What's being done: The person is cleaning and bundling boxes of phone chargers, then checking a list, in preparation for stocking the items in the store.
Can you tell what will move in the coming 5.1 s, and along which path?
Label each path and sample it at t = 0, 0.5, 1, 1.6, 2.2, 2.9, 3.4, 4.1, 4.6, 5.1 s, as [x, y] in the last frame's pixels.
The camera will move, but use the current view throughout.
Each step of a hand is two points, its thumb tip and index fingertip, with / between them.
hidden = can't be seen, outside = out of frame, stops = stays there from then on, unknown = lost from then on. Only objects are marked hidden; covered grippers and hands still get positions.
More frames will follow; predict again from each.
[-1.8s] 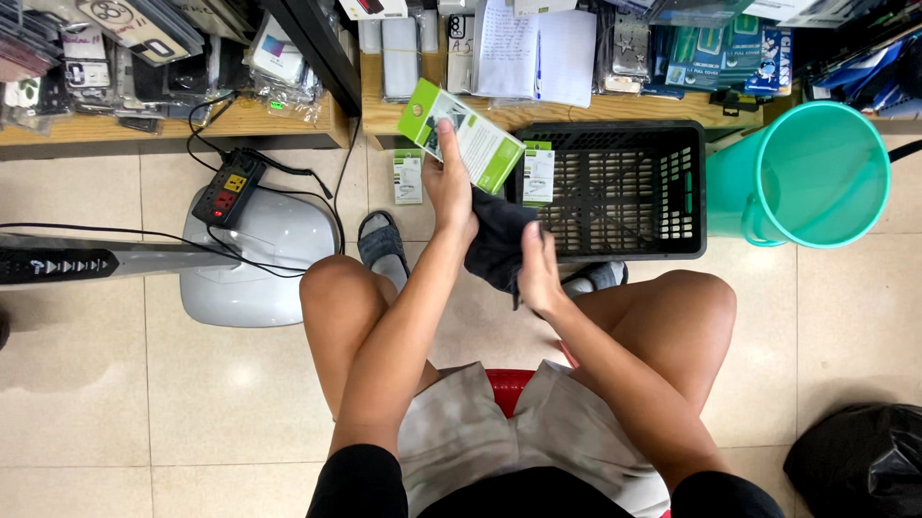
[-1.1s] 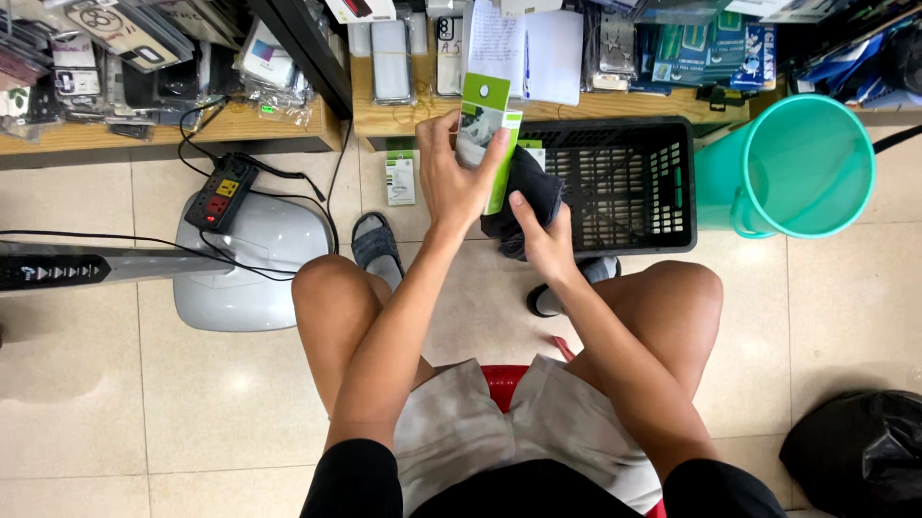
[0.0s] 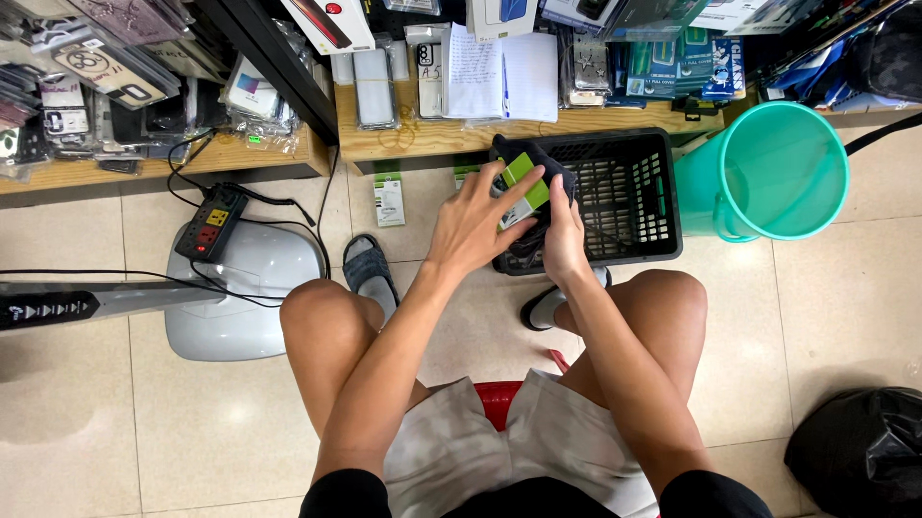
green and white charger box: [520, 189] [468, 179] [463, 173] [424, 224] [381, 200] stops
green and white charger box: [465, 176] [465, 176] [465, 176] [465, 176] [465, 176] [465, 176] [464, 183] [445, 153] [452, 166] [455, 154]
dark cleaning cloth: [545, 176] [575, 212] [507, 246] [454, 277] [400, 246] [450, 237] [458, 222] [494, 240] [560, 154] [467, 205]
left hand: [534, 217]/[538, 168] [486, 175]/[468, 132] [430, 153]/[444, 119] [514, 198]/[517, 183] [532, 236]/[527, 212] [527, 216]/[523, 201] [525, 212]/[525, 198] [395, 121]/[408, 122] [412, 139]/[453, 131] [429, 133]/[465, 132]
right hand: [566, 186]/[556, 189] [594, 160]/[582, 174] [482, 206]/[502, 202] [438, 246]/[446, 256] [390, 228]/[406, 235] [474, 220]/[465, 226] [469, 197]/[470, 216] [489, 168]/[488, 197] [561, 160]/[569, 152] [467, 245]/[464, 186]

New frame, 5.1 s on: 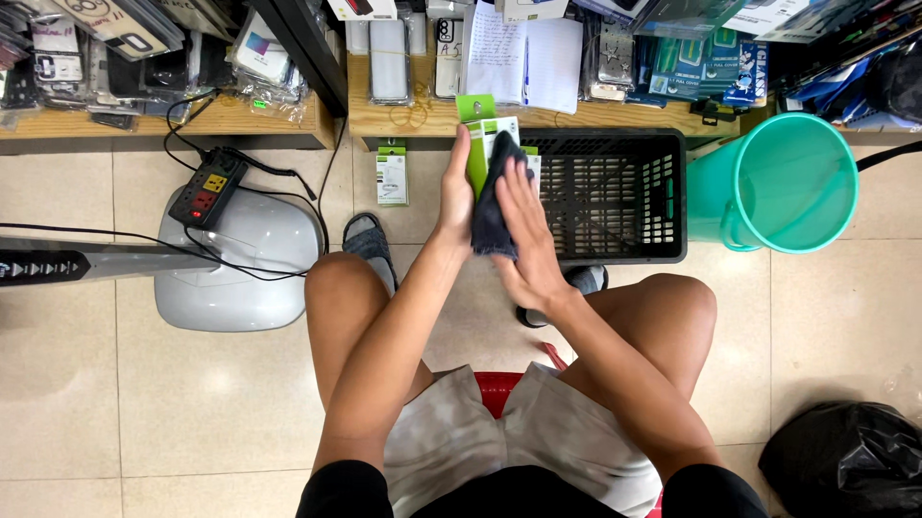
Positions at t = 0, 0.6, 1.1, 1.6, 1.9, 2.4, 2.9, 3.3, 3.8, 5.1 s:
green and white charger box: [488, 147] [540, 219] [484, 160] [540, 218] [497, 170] [497, 174] [535, 228] [532, 178] [516, 197] [455, 161]
dark cleaning cloth: [496, 201] [574, 160] [522, 200] [572, 144] [538, 197] [518, 207] [566, 160] [578, 173] [551, 179] [537, 189]
left hand: [460, 121]/[497, 123] [530, 182]/[558, 184] [494, 135]/[456, 120] [553, 199]/[527, 159] [464, 142]/[482, 141] [470, 145]/[479, 116] [547, 195]/[561, 185] [495, 155]/[506, 129] [531, 181]/[504, 164] [421, 133]/[420, 129]
right hand: [490, 242]/[496, 181] [606, 163]/[584, 122] [535, 212]/[532, 169] [619, 141]/[578, 137] [570, 182]/[548, 171] [513, 229]/[499, 204] [583, 194]/[577, 130] [626, 161]/[593, 147] [549, 180]/[547, 150] [572, 173]/[558, 177]

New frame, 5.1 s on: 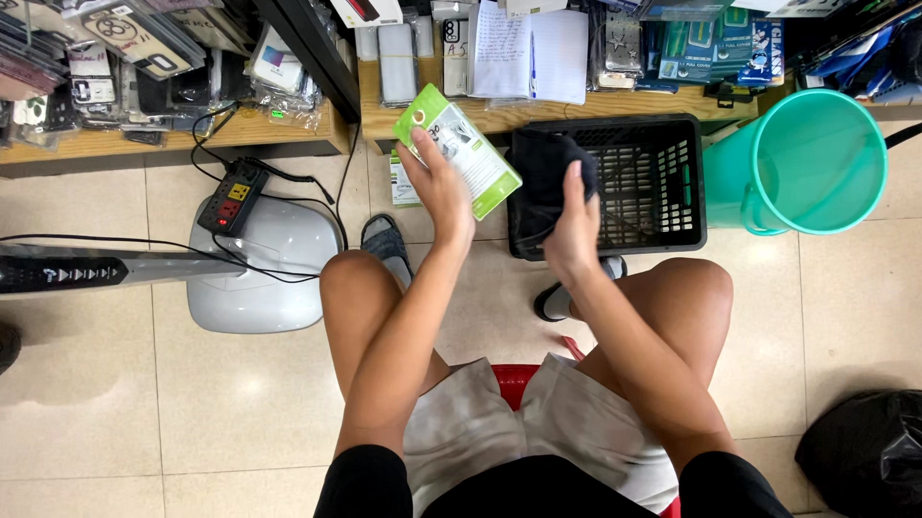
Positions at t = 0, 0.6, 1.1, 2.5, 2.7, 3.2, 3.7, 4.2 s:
green and white charger box: [460, 152] [422, 129] [436, 129] [482, 151] [495, 154] [489, 158] [415, 194] [403, 187]
dark cleaning cloth: [546, 180] [494, 229] [645, 171] [766, 178] stops
left hand: [425, 127]/[425, 124] [389, 113]/[379, 119] [408, 97]/[393, 111] [462, 118]/[450, 116] [476, 119]/[473, 119] [450, 125]/[449, 109] [477, 148]/[497, 140] [480, 161]/[498, 153]
right hand: [575, 158]/[563, 165] [506, 215]/[498, 250] [687, 128]/[679, 136] [876, 170]/[881, 167] [765, 139]/[745, 146] [498, 179]/[484, 165] [408, 193]/[427, 195] [393, 187]/[425, 184]

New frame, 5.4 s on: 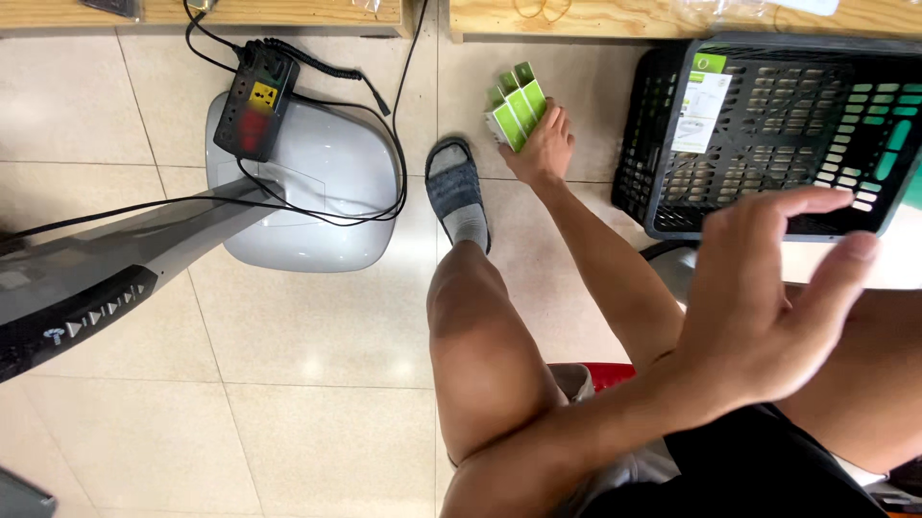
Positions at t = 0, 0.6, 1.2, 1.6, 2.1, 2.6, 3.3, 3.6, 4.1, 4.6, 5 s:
green and white charger box: [519, 109] outside outside outside outside outside [811, 82] [840, 94] [843, 118] [882, 124] outside
green and white charger box: [504, 122] outside outside outside outside outside [871, 225] [904, 238] [911, 256] [910, 275] outside
green and white charger box: [533, 98] outside outside outside outside outside [756, 65] [791, 73] [793, 94] [824, 91] outside
left hand: [861, 253]/[837, 200] outside outside outside outside outside/[848, 164] [915, 286]/[757, 124] outside/[789, 136] outside/[854, 142] outside/[798, 168] outside/[920, 185]
right hand: [501, 151]/[545, 106] outside outside outside [880, 487]/outside [851, 230]/[792, 134] [547, 6]/[554, 13] [552, 9]/outside outside outside outside/[921, 183]

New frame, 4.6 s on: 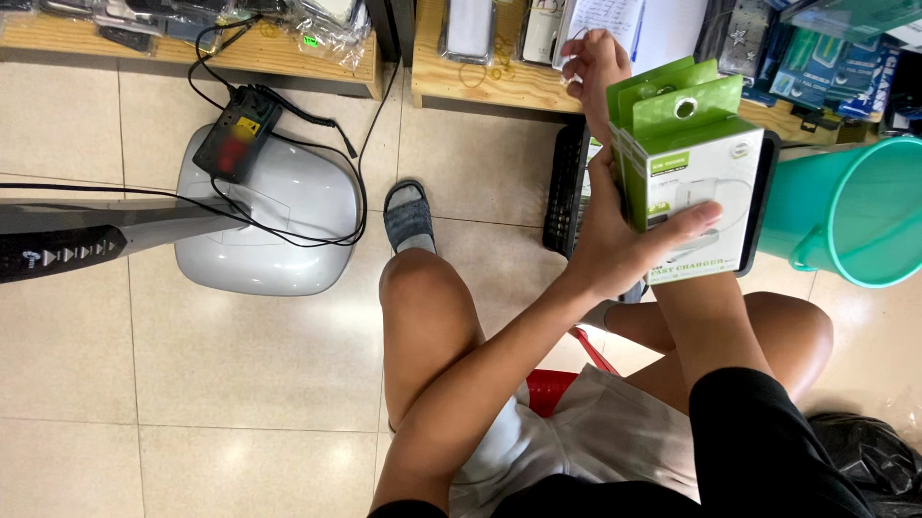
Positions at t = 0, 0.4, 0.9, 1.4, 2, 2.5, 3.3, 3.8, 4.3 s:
green and white charger box: [655, 92] [713, 164] [775, 242] [712, 195] [713, 211] [758, 141] [684, 177] [693, 197] [756, 160]
green and white charger box: [696, 190] [718, 214] [717, 243] [665, 206] [660, 241] [724, 224] [665, 191] [673, 223] [711, 216]
green and white charger box: [634, 85] [713, 160] [802, 243] [749, 193] [743, 206] [768, 116] [709, 158] [716, 172] [788, 134]
yellow rubber band: hidden hidden hidden [813, 215] [830, 180] hidden hidden [689, 192] [689, 176]
left hand: [707, 218]/[641, 148] [807, 246]/[712, 164] [722, 232]/[735, 243] [642, 214]/[683, 185] [653, 266]/[674, 224] [753, 262]/[704, 146] [695, 234]/[690, 235] [651, 160]/[673, 159] [624, 139]/[643, 134]
right hand: [594, 37]/[585, 50] [747, 181]/[727, 180] [742, 181]/[743, 179] [873, 201]/[875, 176] [835, 204]/[833, 194] [747, 244]/[726, 175] [669, 211]/[744, 156] [651, 242]/[737, 166] [699, 245]/[789, 172]

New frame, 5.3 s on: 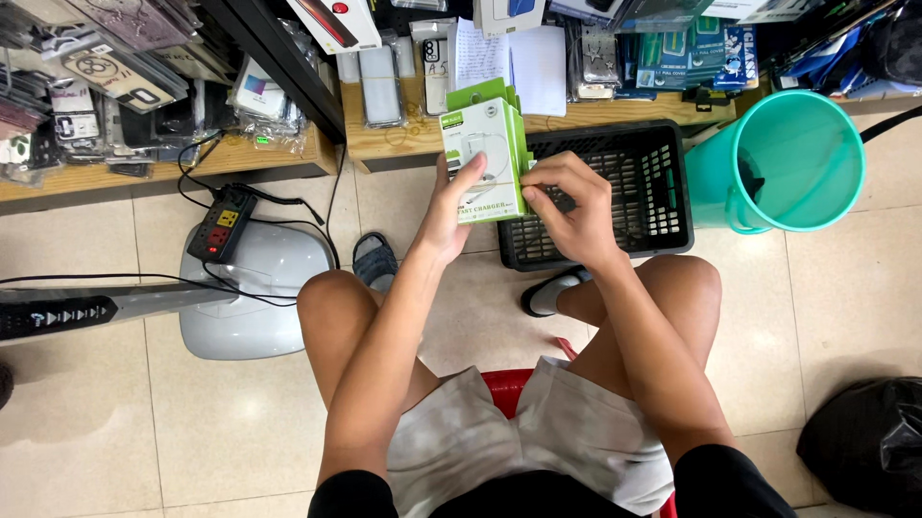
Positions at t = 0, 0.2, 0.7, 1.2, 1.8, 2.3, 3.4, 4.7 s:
green and white charger box: [510, 144] [522, 160] [554, 180] [524, 159] [512, 109] [432, 143] hidden hidden
green and white charger box: [483, 155] [490, 170] [518, 185] [490, 164] [521, 181] [478, 156] [467, 185] [467, 185]
green and white charger box: [520, 137] [530, 152] [562, 170] [531, 151] [506, 100] [422, 140] hidden hidden
yellow rubber band: [497, 184] [506, 196] [554, 163] [502, 176] [516, 196] [480, 160] hidden hidden
open notebook with handwritten list: [511, 66] [511, 66] [511, 66] [511, 66] [511, 66] [511, 66] [511, 66] [506, 95]
blue and white pen: [511, 69] [511, 69] [511, 69] [511, 69] [511, 69] [511, 69] [511, 69] [521, 89]
left hand: [481, 157]/[473, 144] [492, 167]/[486, 155] [521, 196]/[506, 162] [498, 182]/[465, 130] [516, 182]/[476, 130] [467, 153]/[406, 126] [583, 251]/[587, 254] [577, 237]/[574, 239]
right hand: [528, 186]/[520, 177] [532, 192]/[533, 197] [586, 159]/[579, 167] [597, 152]/[592, 157] [525, 183]/[544, 137] [487, 197]/[475, 198] [463, 207]/[456, 209] [535, 110]/[532, 118]

